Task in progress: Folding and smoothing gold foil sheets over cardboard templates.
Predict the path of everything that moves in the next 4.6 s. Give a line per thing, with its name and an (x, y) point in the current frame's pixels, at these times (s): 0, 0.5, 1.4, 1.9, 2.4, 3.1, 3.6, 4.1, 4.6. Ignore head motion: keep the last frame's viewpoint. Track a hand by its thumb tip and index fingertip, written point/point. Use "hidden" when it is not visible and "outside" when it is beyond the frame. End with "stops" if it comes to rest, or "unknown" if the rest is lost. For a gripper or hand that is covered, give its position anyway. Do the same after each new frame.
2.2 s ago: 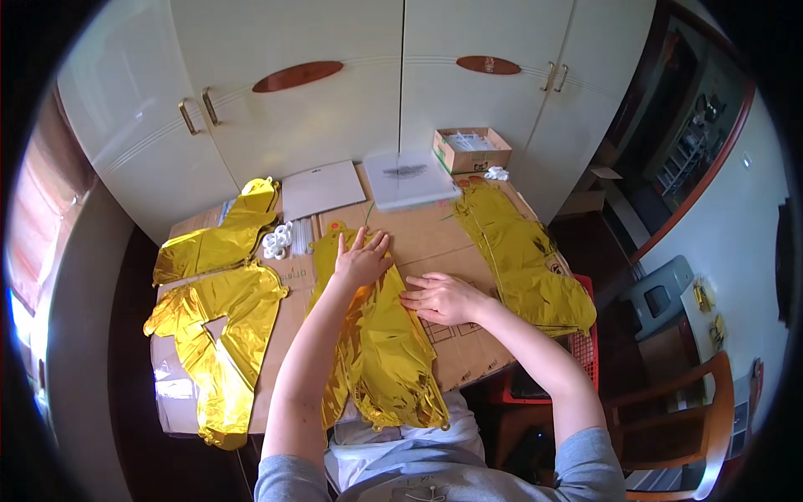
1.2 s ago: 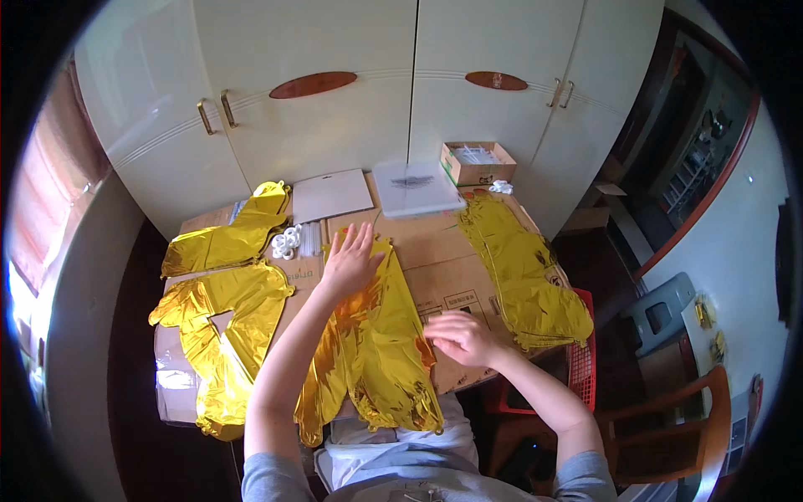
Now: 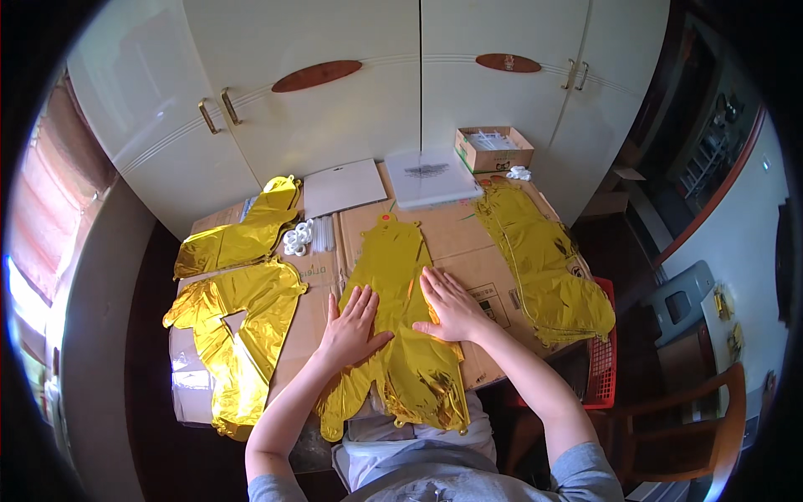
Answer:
gold foil balloon: (395, 320) (396, 315) (390, 321) (396, 319) (393, 317) (393, 314) (387, 315) (401, 309) (410, 313)
left hand: (390, 336)/(371, 292) (379, 330)/(357, 289) (329, 398)/(311, 385) (389, 392)/(362, 374) (348, 381)/(323, 364) (348, 379)/(323, 360) (356, 375)/(332, 353) (430, 370)/(418, 356) (383, 333)/(370, 297)
right hand: (415, 326)/(425, 273) (415, 325)/(421, 276) (416, 335)/(415, 287) (415, 316)/(412, 295) (385, 374)/(378, 375) (391, 372)/(385, 374) (405, 334)/(395, 331) (404, 331)/(405, 312) (432, 328)/(424, 327)

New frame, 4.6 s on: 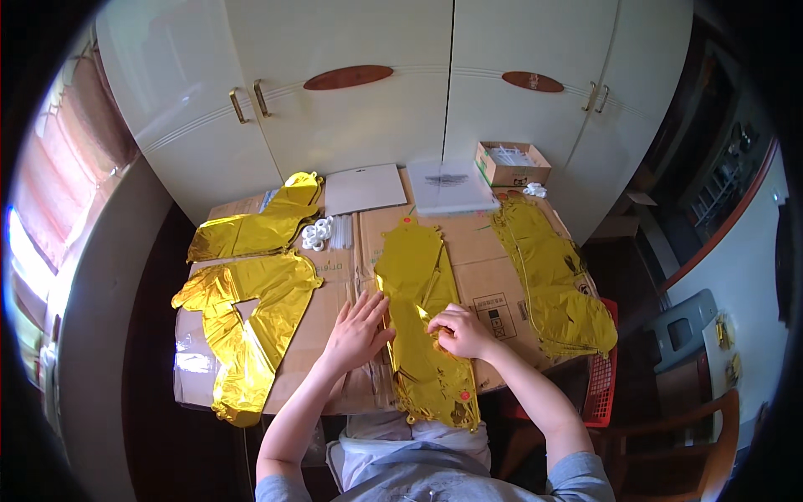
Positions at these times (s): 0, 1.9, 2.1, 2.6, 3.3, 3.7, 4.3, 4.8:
left hand: (392, 333)/(382, 297) (405, 332)/(390, 274) (403, 331)/(389, 274) (404, 339)/(391, 287) (400, 357)/(399, 293) (392, 368)/(397, 295) (387, 374)/(394, 296) (385, 376)/(395, 296)
right hand: (440, 333)/(432, 331) (410, 378)/(401, 353) (410, 386)/(399, 358) (408, 385)/(393, 369) (428, 340)/(422, 308) (427, 342)/(424, 304) (420, 358)/(411, 325) (410, 391)/(395, 372)

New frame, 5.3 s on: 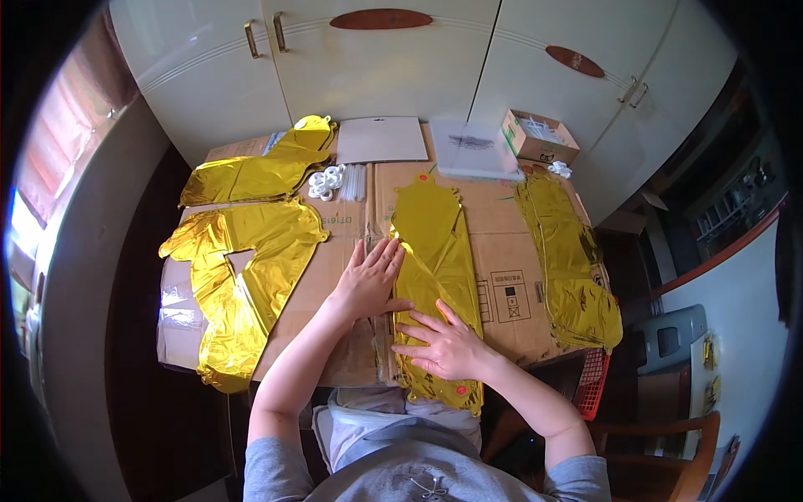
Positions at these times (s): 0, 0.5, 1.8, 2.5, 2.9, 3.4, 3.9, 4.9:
left hand: (411, 307)/(399, 246) (403, 265)/(380, 220) (405, 269)/(383, 219) (394, 246)/(382, 214) (416, 308)/(407, 258) (413, 283)/(394, 227) (413, 309)/(407, 260) (415, 318)/(414, 272)

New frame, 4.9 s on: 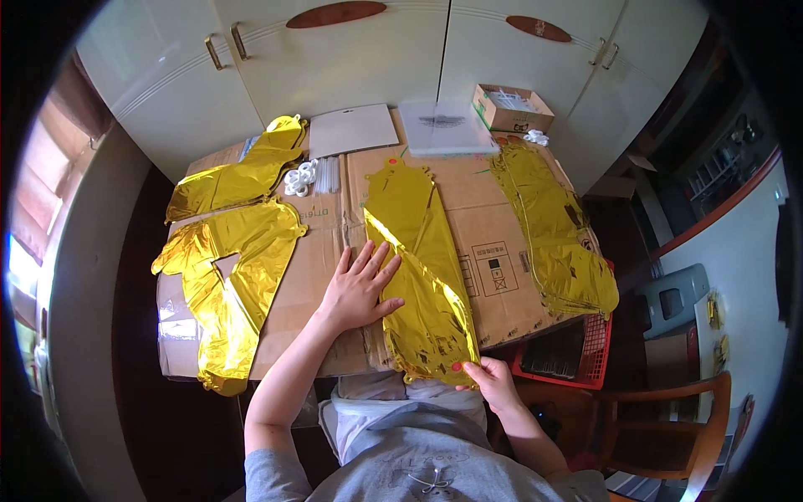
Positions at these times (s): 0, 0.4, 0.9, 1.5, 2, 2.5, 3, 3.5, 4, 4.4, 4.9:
gold foil balloon: (419, 269) (419, 268) (418, 266) (418, 266) (419, 268) (420, 269) (420, 265) (417, 253) stops
right hand: (465, 364)/(457, 368) (467, 364)/(458, 366) (467, 362)/(460, 366) (468, 361)/(461, 365) (479, 357)/(479, 365) (416, 323)/(415, 285) (417, 328)/(417, 284) (414, 330)/(416, 286) stops

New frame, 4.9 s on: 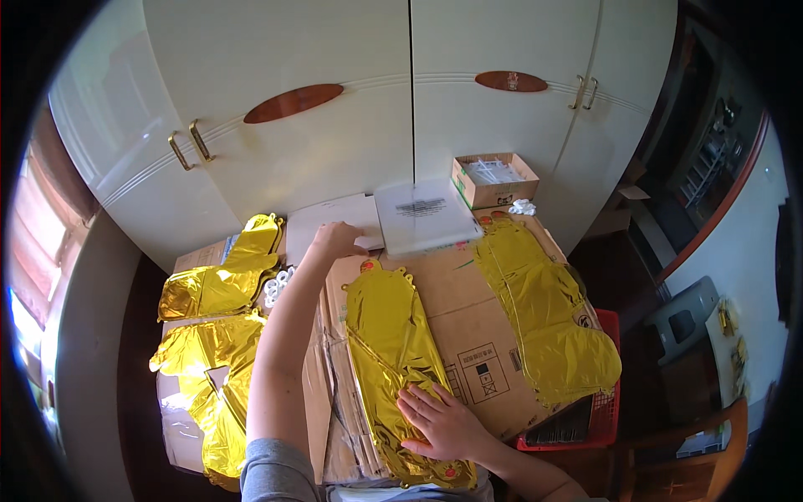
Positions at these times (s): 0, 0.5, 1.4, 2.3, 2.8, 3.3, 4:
gold foil balloon: (399, 368) (400, 370) (414, 434) stops
white cardboard card with hang slot: (335, 226) (352, 236) (395, 363) stops
left hand: (368, 254)/(362, 235) (360, 257)/(360, 248) (380, 386)/(383, 361) stops
right hand: (403, 443)/(402, 402) (404, 440)/(404, 397) (451, 365)/(447, 349) (439, 377)/(436, 358) (439, 376)/(434, 358) (435, 384)/(433, 359) (440, 383)/(433, 359)

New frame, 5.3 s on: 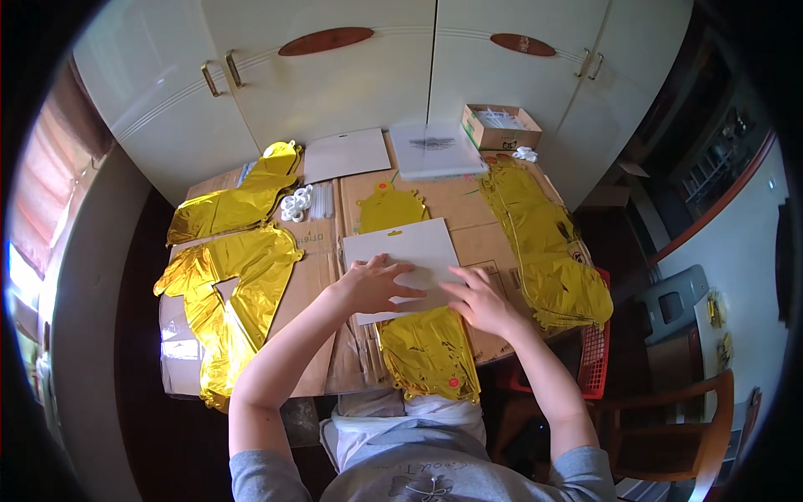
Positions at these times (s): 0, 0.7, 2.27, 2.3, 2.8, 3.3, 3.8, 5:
gold foil balloon: (424, 341) (420, 338) (404, 306) (403, 307) (404, 303) (405, 304) (404, 304) (411, 309)
white cardboard card with hang slot: (403, 270) (405, 270) (399, 309) (398, 311) (403, 310) (404, 310) (403, 310) (408, 316)
left hand: (399, 313)/(423, 294) (395, 312)/(421, 294) (449, 398)/(436, 350) (448, 397)/(437, 350) (445, 403)/(444, 351) (447, 404)/(440, 351) (452, 397)/(452, 341) unknown
right hand: (455, 308)/(442, 288) (452, 325)/(449, 319) (435, 307)/(443, 301) (435, 308)/(443, 301) (437, 330)/(447, 273) (442, 333)/(439, 267) (438, 324)/(435, 255) (446, 269)/(443, 251)

